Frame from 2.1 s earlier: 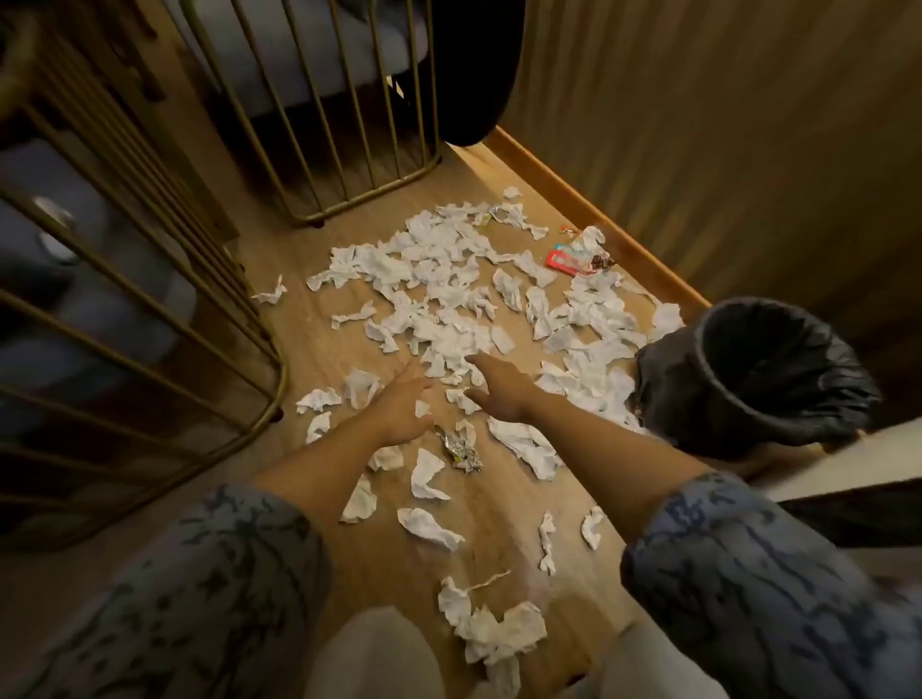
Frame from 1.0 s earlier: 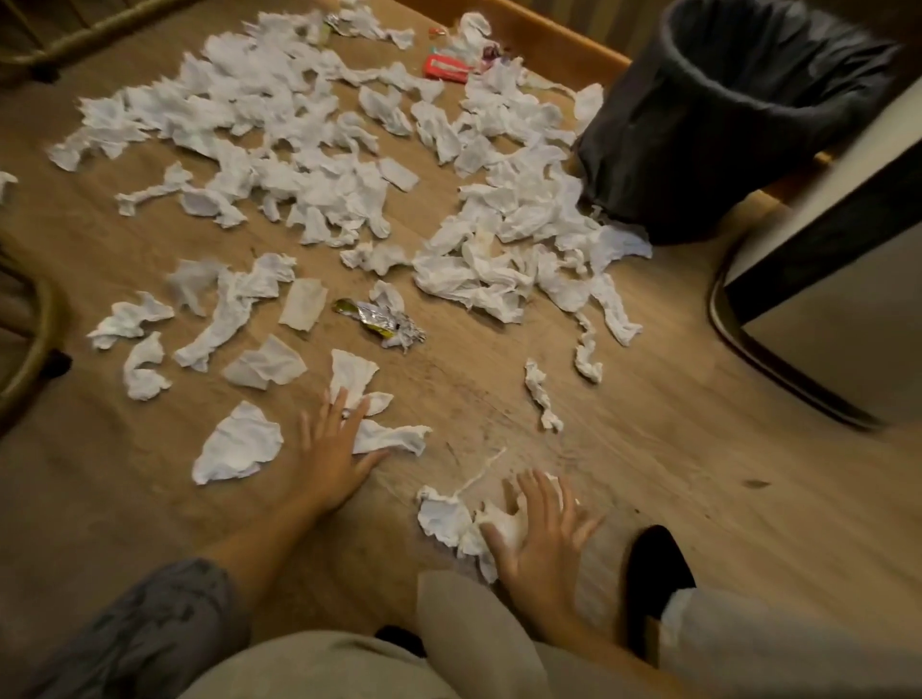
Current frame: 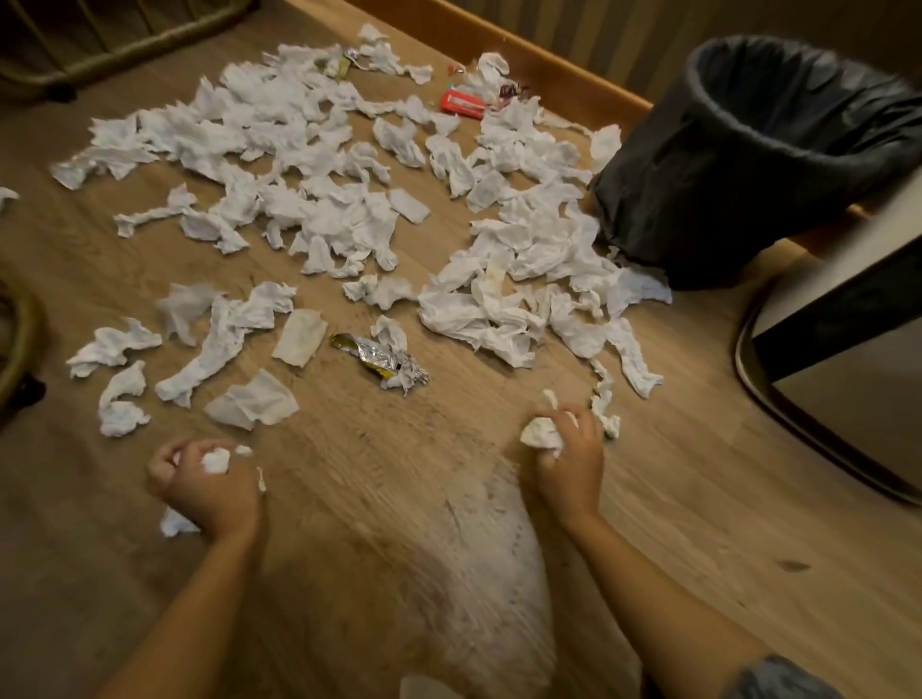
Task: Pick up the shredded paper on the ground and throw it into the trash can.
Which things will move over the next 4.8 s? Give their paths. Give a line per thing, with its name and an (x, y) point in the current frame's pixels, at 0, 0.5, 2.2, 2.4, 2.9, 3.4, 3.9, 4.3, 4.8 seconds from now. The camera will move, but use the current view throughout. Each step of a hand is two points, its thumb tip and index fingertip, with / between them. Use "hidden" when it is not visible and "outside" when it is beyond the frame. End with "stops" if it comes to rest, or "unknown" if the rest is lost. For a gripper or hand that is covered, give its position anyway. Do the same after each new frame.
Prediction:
crumpled white paper wad: (213, 463) (291, 471) (721, 7) outside hidden hidden hidden hidden hidden
crumpled white paper wad: (543, 432) (458, 473) outside outside hidden hidden hidden hidden hidden
silver and yellow foil wrapper: (380, 359) (380, 359) (380, 359) (380, 359) (380, 359) (380, 359) (335, 361) (376, 349) (421, 336)
crumpled white paper wad: (483, 320) (483, 320) (483, 320) (483, 320) (483, 320) (483, 320) (440, 357) (486, 358) (505, 350)
left hand: (222, 449)/(205, 439) (311, 471)/(300, 453) (710, 77)/(661, 37) (748, 39)/(714, 7) (648, 101)/(648, 84) (464, 262)/(468, 250) (398, 373)/(401, 364) (387, 308)/(393, 319) (412, 315)/(418, 308)
right hand: (546, 443)/(536, 411) (441, 463)/(457, 476) (781, 35)/(792, 3) outside (813, 89)/(820, 68) (517, 245)/(515, 231) (436, 357)/(453, 349) (498, 342)/(487, 324) (491, 333)/(504, 330)

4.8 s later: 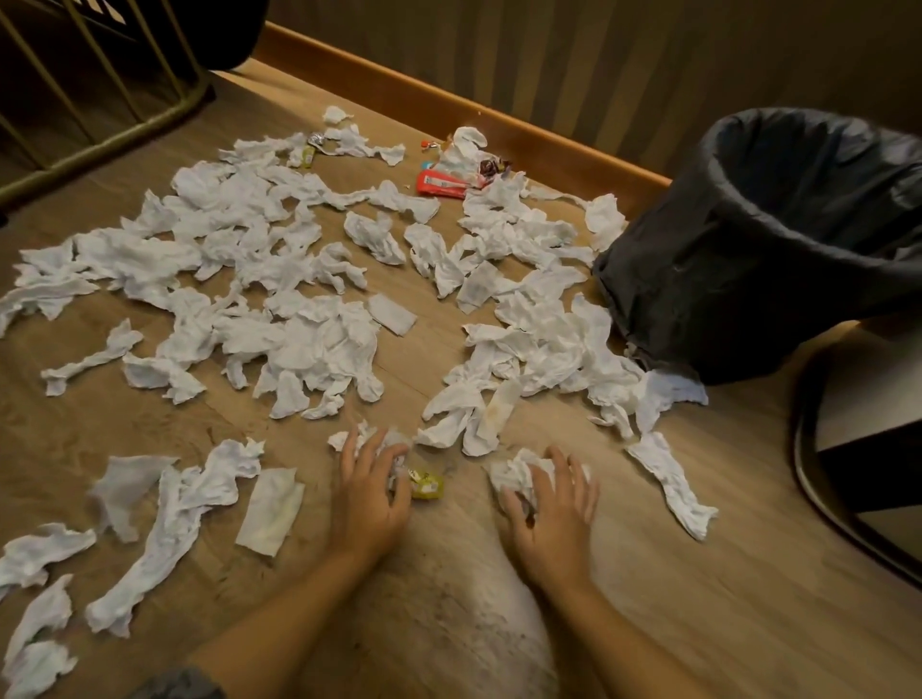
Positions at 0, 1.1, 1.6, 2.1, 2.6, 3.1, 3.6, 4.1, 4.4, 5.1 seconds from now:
silver and yellow foil wrapper: (421, 483) (598, 181) (819, 168) (762, 231) stops
crumpled white paper wad: (521, 477) (773, 160) (765, 222) (780, 226) stops
bunch of white tissue scraps: (511, 382) (511, 382) (511, 382) (511, 382) (467, 405) (532, 372) (532, 436) (547, 430) (562, 437) (616, 426)
left hand: (408, 470)/(415, 455) (679, 174)/(654, 175) (877, 124)/(788, 108) (575, 318)/(581, 299) (497, 440)/(476, 420) (491, 392)/(518, 334) (509, 434)/(497, 425) (469, 403)/(482, 405) (571, 428)/(560, 399) (541, 387)/(553, 373)
right hand: (507, 488)/(521, 468) (820, 142)/(801, 160) (870, 186)/(911, 168) (678, 384)/(644, 352) (642, 473)/(649, 484) (635, 387)/(645, 365) (595, 465)/(606, 459) (690, 413)/(683, 421) (641, 418)/(650, 436) (645, 441)/(641, 407)

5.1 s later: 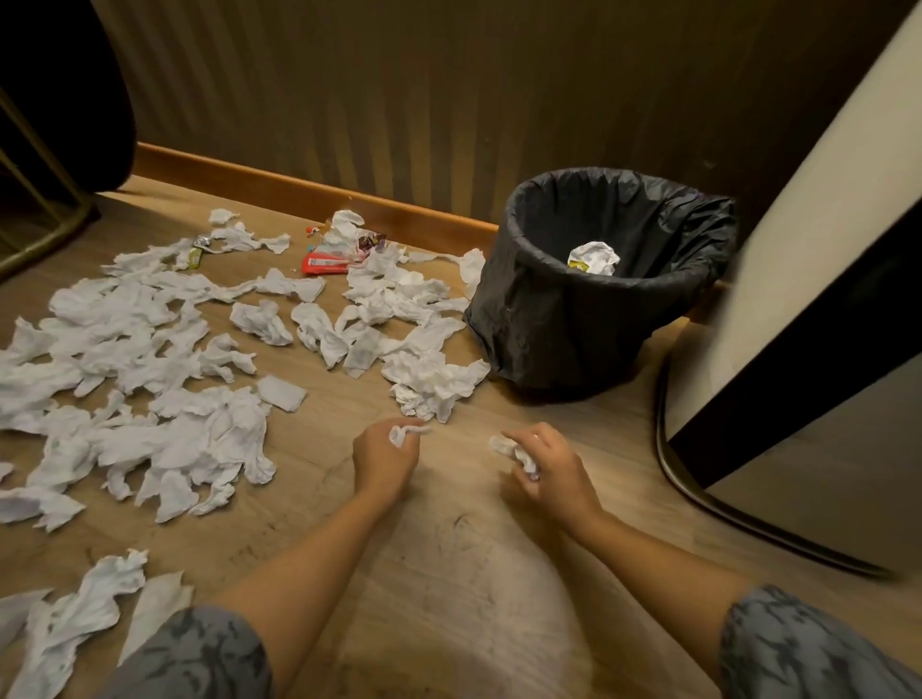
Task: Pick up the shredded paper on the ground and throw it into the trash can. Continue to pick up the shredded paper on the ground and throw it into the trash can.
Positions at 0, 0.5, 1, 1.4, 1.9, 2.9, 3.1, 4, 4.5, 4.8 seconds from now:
bunch of white tissue scraps: (514, 454) (557, 251) (593, 244) (599, 260) stops
bunch of white tissue strips: (79, 613) (79, 613) (79, 613) (79, 613) (79, 613) outside outside outside (16, 254) (296, 192)
left hand: (412, 434)/(423, 418) (516, 210)/(511, 211) (587, 145)/(547, 176) (499, 207)/(496, 198) (80, 385)/(97, 391) outside outside outside outside (219, 139)/(226, 153)
right hand: (513, 464)/(504, 434) (595, 238)/(595, 241) (696, 172)/(648, 199) (560, 199)/(543, 204) (137, 353)/(174, 385) (114, 653)/(144, 657) (119, 580)/(134, 594) outside outside (320, 119)/(310, 148)

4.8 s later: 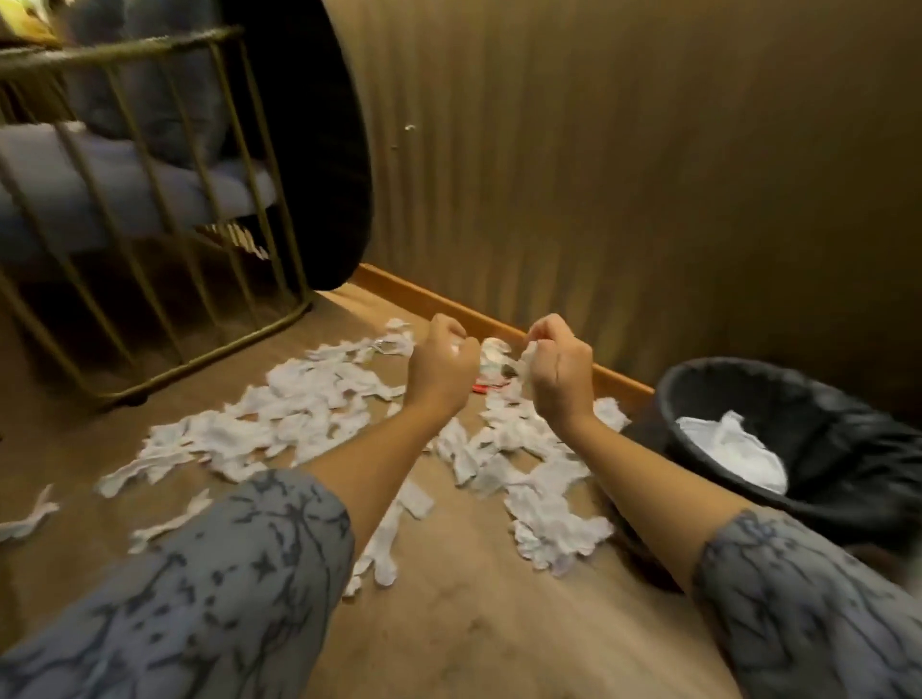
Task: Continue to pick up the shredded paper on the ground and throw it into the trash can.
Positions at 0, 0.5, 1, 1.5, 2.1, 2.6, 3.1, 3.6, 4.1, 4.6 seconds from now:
bunch of white tissue strips: (493, 353) (741, 437) (782, 465) (782, 465) hidden hidden hidden hidden hidden hidden
bunch of crumpled white tissues: (352, 529) (352, 529) (352, 529) (352, 529) (331, 548) (343, 537) (312, 535) (337, 527) (313, 556) (258, 546)
left hand: (469, 334)/(469, 342) (730, 367)/(698, 381) (624, 352)/(619, 335) (400, 416)/(403, 414) (311, 557)/(312, 544) (288, 525)/(310, 516) (287, 551)/(286, 545) (320, 519)/(314, 487) (292, 549)/(298, 519) (257, 526)/(243, 531)
right hand: (544, 331)/(529, 347) (838, 429)/(816, 440) (690, 379)/(713, 372) (420, 397)/(413, 408) (343, 568)/(361, 550) (384, 537)/(378, 516) (379, 555)/(372, 542) (388, 525)/(393, 514) (299, 573)/(314, 553) (367, 527)/(361, 515)

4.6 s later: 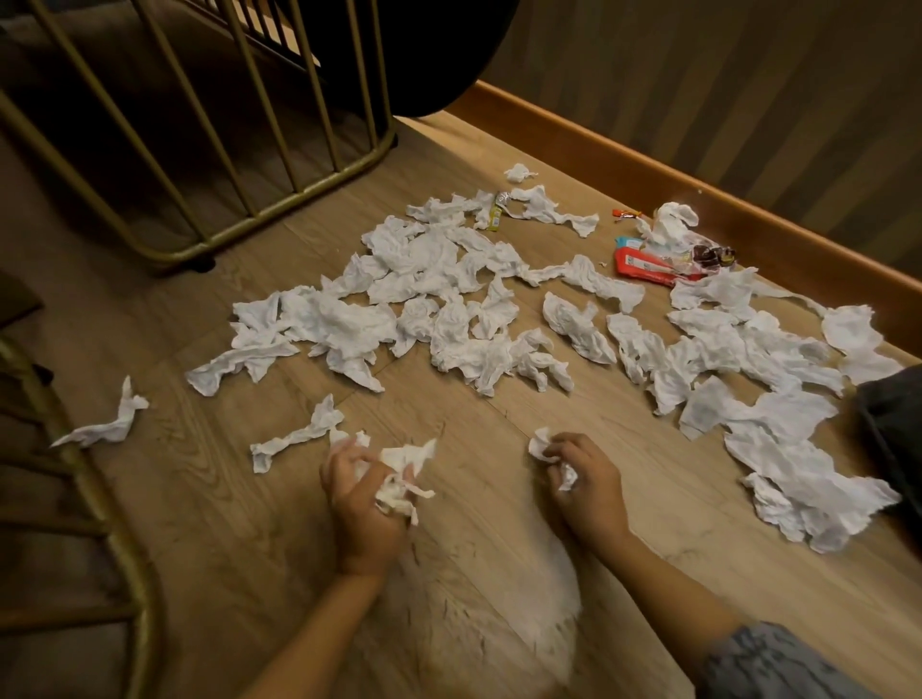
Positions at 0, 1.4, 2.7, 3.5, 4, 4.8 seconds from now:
bunch of crumpled white tissues: (401, 478) outside outside stops
handful of white paper scraps: (804, 478) (804, 478) (785, 475) (837, 504) (732, 473) outside
left hand: (415, 469)/(397, 475) outside (738, 404)/(715, 372) (717, 393)/(742, 388) (742, 463)/(716, 457) outside
right hand: (550, 470)/(543, 457) outside (830, 432)/(832, 403) (876, 507)/(853, 478) (804, 484)/(831, 513) outside

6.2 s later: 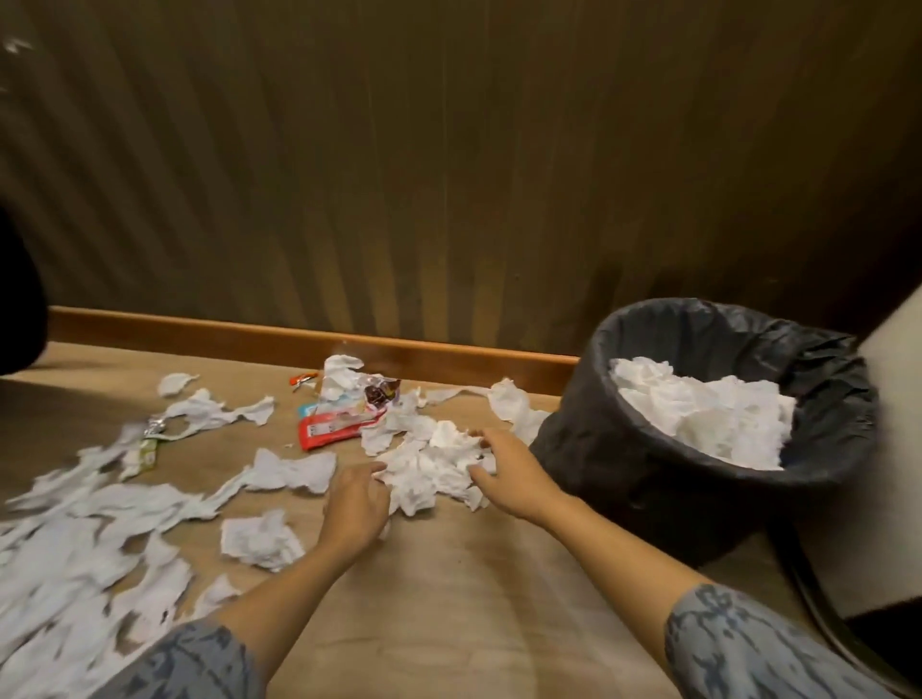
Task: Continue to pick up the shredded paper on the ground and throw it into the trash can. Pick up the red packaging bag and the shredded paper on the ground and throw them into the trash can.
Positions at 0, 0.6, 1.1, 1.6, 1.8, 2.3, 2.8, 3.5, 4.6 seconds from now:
clump of white paper scraps: (432, 464) (432, 465) (499, 561) (447, 584) (456, 558) (426, 570) (488, 512) (737, 360) (685, 392)
small white paper wad: hidden hidden (369, 498) (377, 567) (346, 488) (372, 494) (381, 514) (587, 299) hidden
left hand: (388, 486)/(384, 468) (424, 512)/(418, 470) (367, 543)/(362, 505) (395, 567)/(375, 564) (350, 503)/(350, 468) (388, 508)/(382, 495) (390, 525)/(381, 528) (612, 265)/(581, 293) (374, 390)/(370, 359)
right hand: (467, 462)/(465, 428) (434, 493)/(460, 459) (515, 566)/(505, 525) (474, 603)/(457, 572) (482, 565)/(456, 548) (408, 580)/(415, 579) (486, 520)/(475, 506) (691, 351)/(696, 351) (425, 400)/(408, 335)

